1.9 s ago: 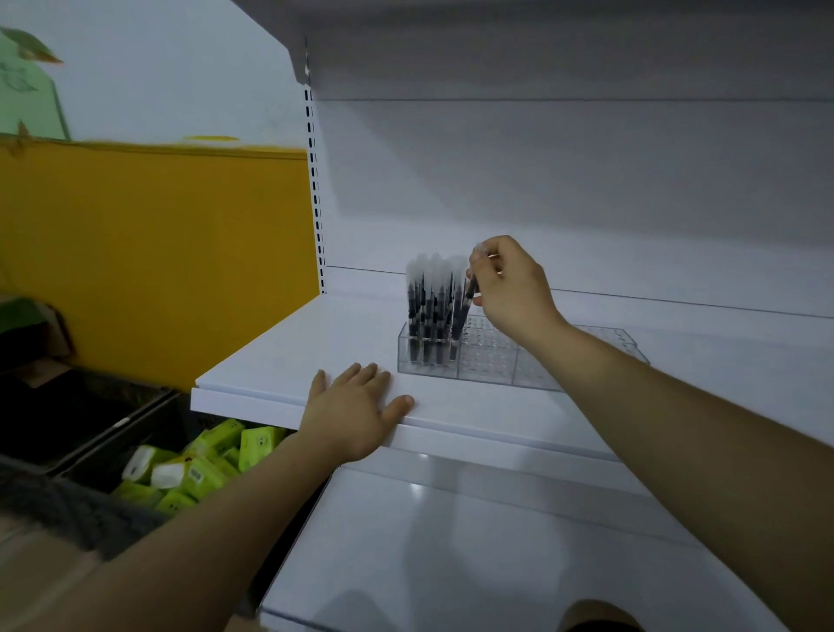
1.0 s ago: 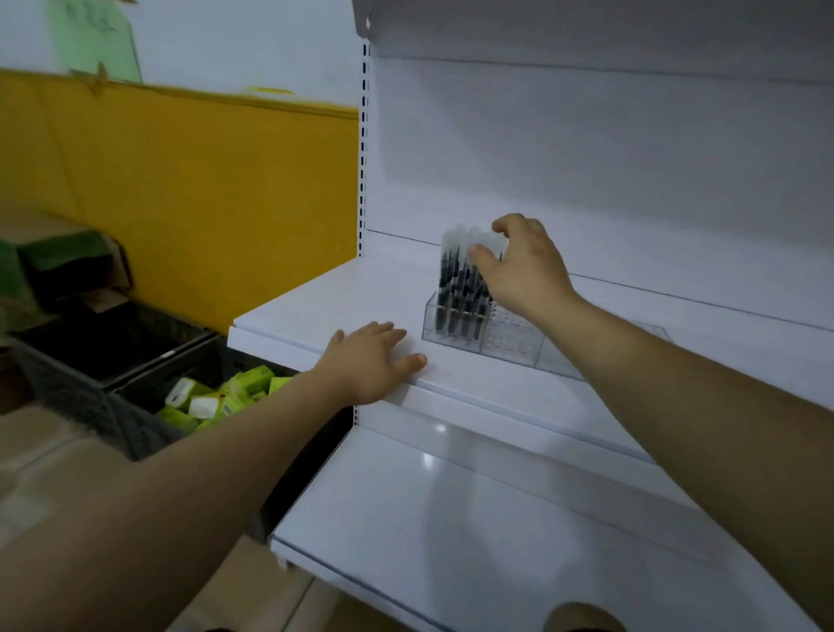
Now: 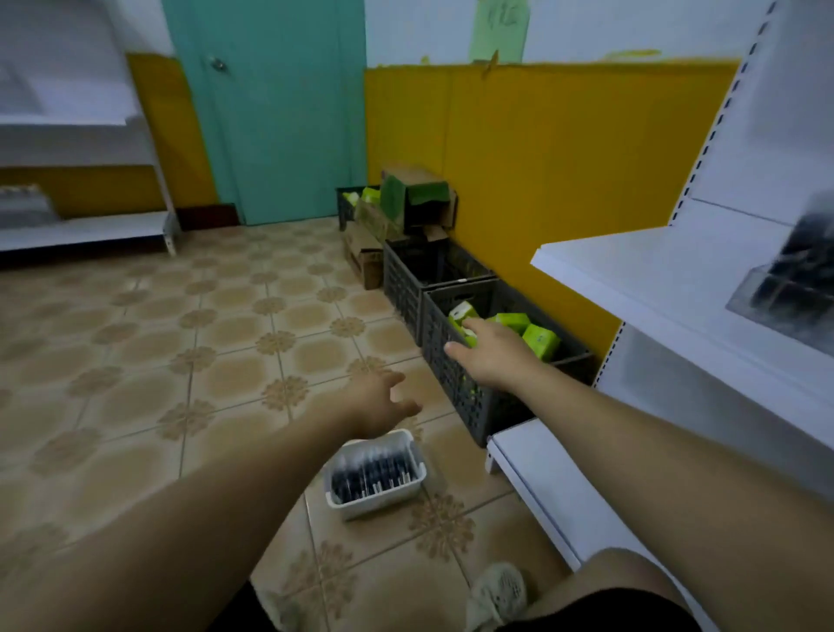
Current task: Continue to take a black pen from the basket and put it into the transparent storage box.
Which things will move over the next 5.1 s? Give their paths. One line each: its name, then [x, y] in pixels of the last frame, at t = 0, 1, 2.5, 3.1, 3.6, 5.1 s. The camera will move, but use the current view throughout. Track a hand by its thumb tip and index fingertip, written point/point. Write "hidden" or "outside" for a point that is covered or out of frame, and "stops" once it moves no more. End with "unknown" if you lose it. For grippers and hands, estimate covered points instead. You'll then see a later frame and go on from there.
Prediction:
bunch of black pens: [374, 476] [371, 467] [373, 469] [370, 462] [378, 408] outside
left hand: [423, 399]/[402, 369] [368, 473]/[348, 466] [382, 470]/[367, 470] [379, 466]/[377, 455] [387, 419]/[388, 403] outside
right hand: [446, 337]/[466, 314] [381, 450]/[394, 441] [374, 454]/[374, 452] [370, 450]/[366, 449] [383, 401]/[379, 397] outside

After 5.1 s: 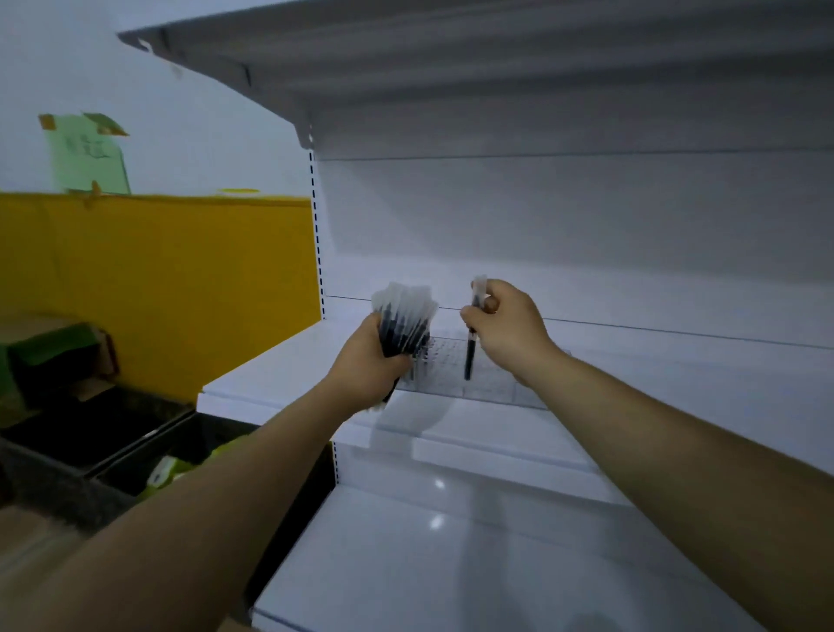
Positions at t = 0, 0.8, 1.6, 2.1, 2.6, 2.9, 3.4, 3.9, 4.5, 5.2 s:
bunch of black pens: [401, 334] [396, 326] [396, 325] [393, 325] [397, 322] [392, 325] [389, 325] [389, 326] [394, 326] [379, 329]
black pen with clear cap: [473, 330] [445, 298] [436, 316] [433, 324] [423, 324] [423, 324] hidden hidden hidden hidden
black pen with clear cap: hidden hidden hidden hidden [424, 316] [440, 307] [436, 305] [435, 327] hidden hidden
black pen with clear cap: hidden hidden hidden hidden hidden hidden hidden hidden [409, 327] [439, 303]
left hand: [407, 360]/[408, 327] [404, 347]/[403, 316] [401, 347]/[402, 317] [397, 344]/[397, 316] [408, 338]/[407, 311] [396, 342]/[395, 320] [393, 342]/[392, 315] [392, 346]/[391, 320] [411, 344]/[410, 323] [388, 345]/[388, 331]
right hand: [465, 305]/[465, 295] [451, 282]/[453, 268] [437, 299]/[434, 299] [439, 295]/[445, 291] [433, 289]/[433, 293] [447, 275]/[444, 272] [442, 274]/[440, 271] [435, 298]/[437, 302] [410, 311]/[412, 316] [452, 271]/[452, 273]

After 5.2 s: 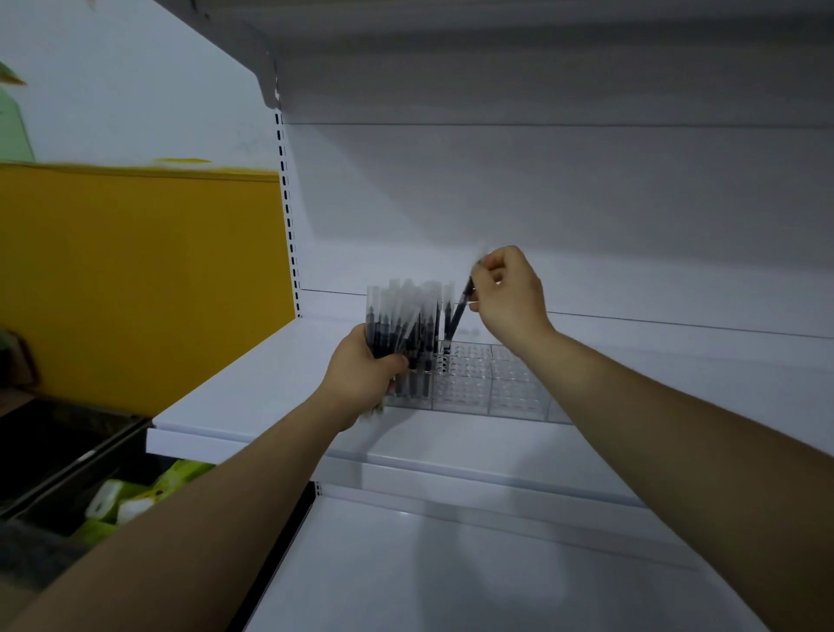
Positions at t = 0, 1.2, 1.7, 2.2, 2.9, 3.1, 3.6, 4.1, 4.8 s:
bunch of black pens: [388, 339] [405, 333] [395, 337] [385, 339] [399, 338] [398, 339] [391, 342] [405, 339] [394, 343]
black pen with clear cap: hidden [426, 341] [454, 321] [444, 339] hidden hidden hidden hidden hidden
black pen with clear cap: hidden hidden hidden hidden [460, 315] [453, 325] [446, 339] hidden hidden
left hand: [401, 358]/[400, 340] [429, 351]/[432, 334] [403, 359]/[407, 357] [395, 350]/[400, 334] [409, 352]/[412, 339] [408, 356]/[409, 349] [406, 354]/[403, 342] [424, 346]/[427, 343] [405, 356]/[412, 352]
right hand: [478, 266]/[480, 268] [435, 305]/[434, 313] [460, 285]/[466, 288] [442, 310]/[450, 310] [470, 266]/[474, 272] [457, 290]/[459, 289] [444, 313]/[453, 311] [464, 299]/[471, 310] [445, 310]/[451, 316]

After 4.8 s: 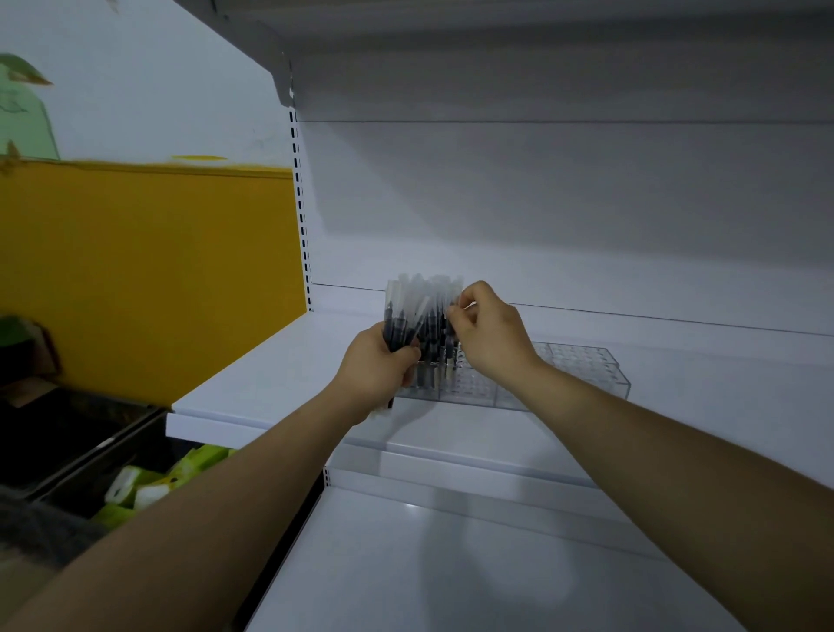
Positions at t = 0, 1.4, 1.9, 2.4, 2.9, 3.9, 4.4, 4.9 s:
bunch of black pens: [403, 334] [423, 328] [421, 326] [439, 327] [423, 331] [432, 328] [417, 333] [421, 334]
black pen with clear cap: hidden [480, 308] [470, 324] [475, 321] [475, 321] hidden hidden hidden
black pen with clear cap: hidden hidden hidden [458, 335] [488, 301] hidden hidden hidden
black pen with clear cap: hidden hidden hidden hidden hidden [450, 330] [486, 304] [470, 323]
left hand: [413, 346]/[420, 342] [439, 339]/[443, 333] [435, 328]/[445, 331] [456, 326]/[467, 329] [438, 332]/[448, 333] [450, 326]/[462, 333] [436, 333]/[446, 333] [440, 339]/[450, 340]
right hand: [452, 302]/[459, 309] [487, 275]/[483, 280] [472, 295]/[475, 299] [466, 303]/[460, 313] [497, 268]/[497, 275] [457, 298]/[452, 309] [497, 253]/[500, 259] [471, 289]/[474, 285]

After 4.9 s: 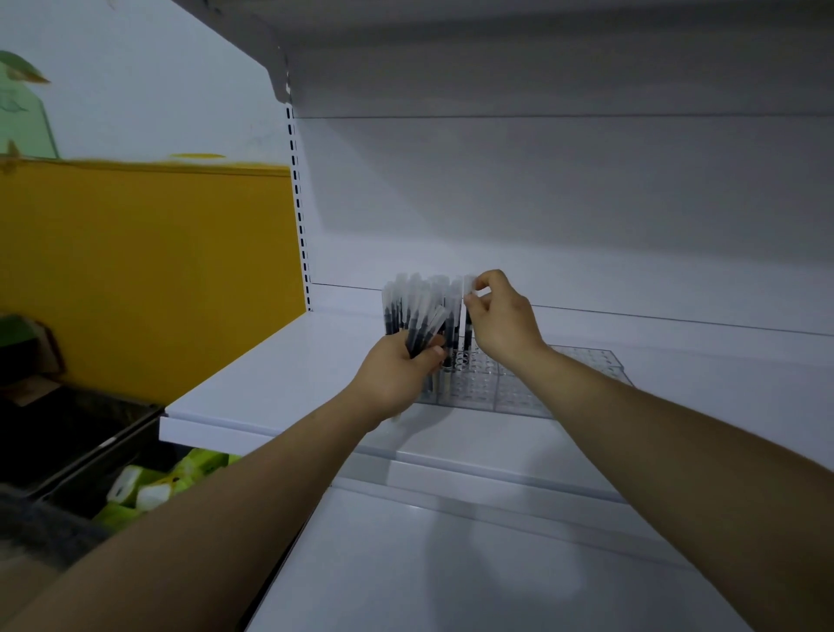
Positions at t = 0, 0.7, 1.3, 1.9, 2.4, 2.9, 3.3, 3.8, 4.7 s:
bunch of black pens: [418, 337] [436, 333] [412, 339] [411, 341] [415, 338] hidden hidden hidden hidden
black pen with clear cap: hidden [448, 332] [477, 312] [464, 330] hidden hidden hidden hidden hidden
black pen with clear cap: hidden hidden hidden hidden hidden [472, 313] [470, 328] [467, 339] hidden
black pen with clear cap: hidden hidden hidden hidden hidden [422, 348] [418, 350] [415, 350] [481, 328]
left hand: [438, 342]/[448, 343] [455, 339]/[466, 341] [432, 350]/[437, 343] [429, 348]/[437, 343] [435, 346]/[444, 344] [446, 358]/[452, 355] [437, 359]/[441, 351] [435, 359]/[442, 354] [424, 438]/[407, 413]
right hand: [470, 290]/[474, 287] [453, 299]/[446, 298] [493, 259]/[490, 263] [464, 292]/[466, 287] [467, 295]/[459, 292] [492, 261]/[495, 269] [474, 286]/[478, 290] [464, 305]/[474, 308] [495, 281]/[488, 280]

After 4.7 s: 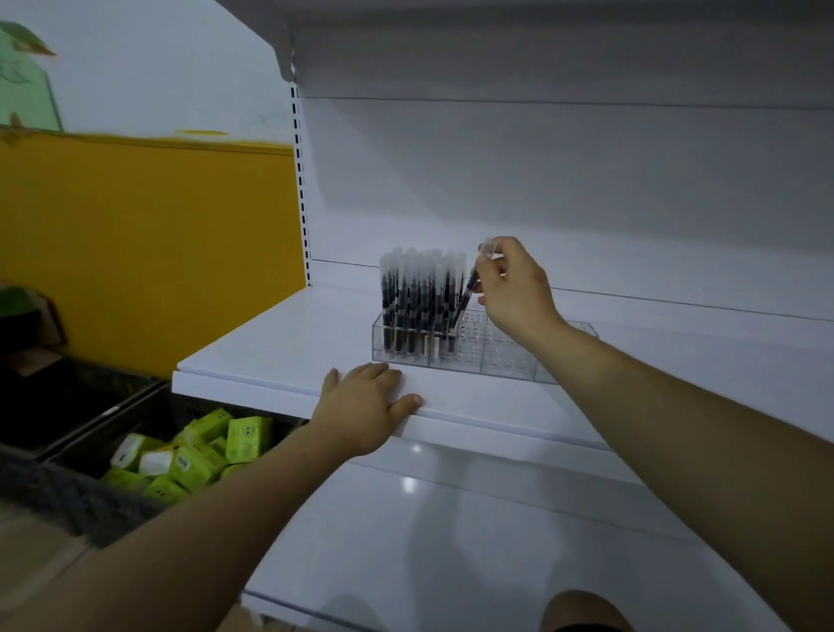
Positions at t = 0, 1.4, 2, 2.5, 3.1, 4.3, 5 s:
left hand: [415, 392]/[400, 373] [294, 441]/[263, 406] outside outside outside outside outside
right hand: [483, 250]/[477, 249] [309, 338]/[328, 305] outside/[73, 551] outside outside outside outside

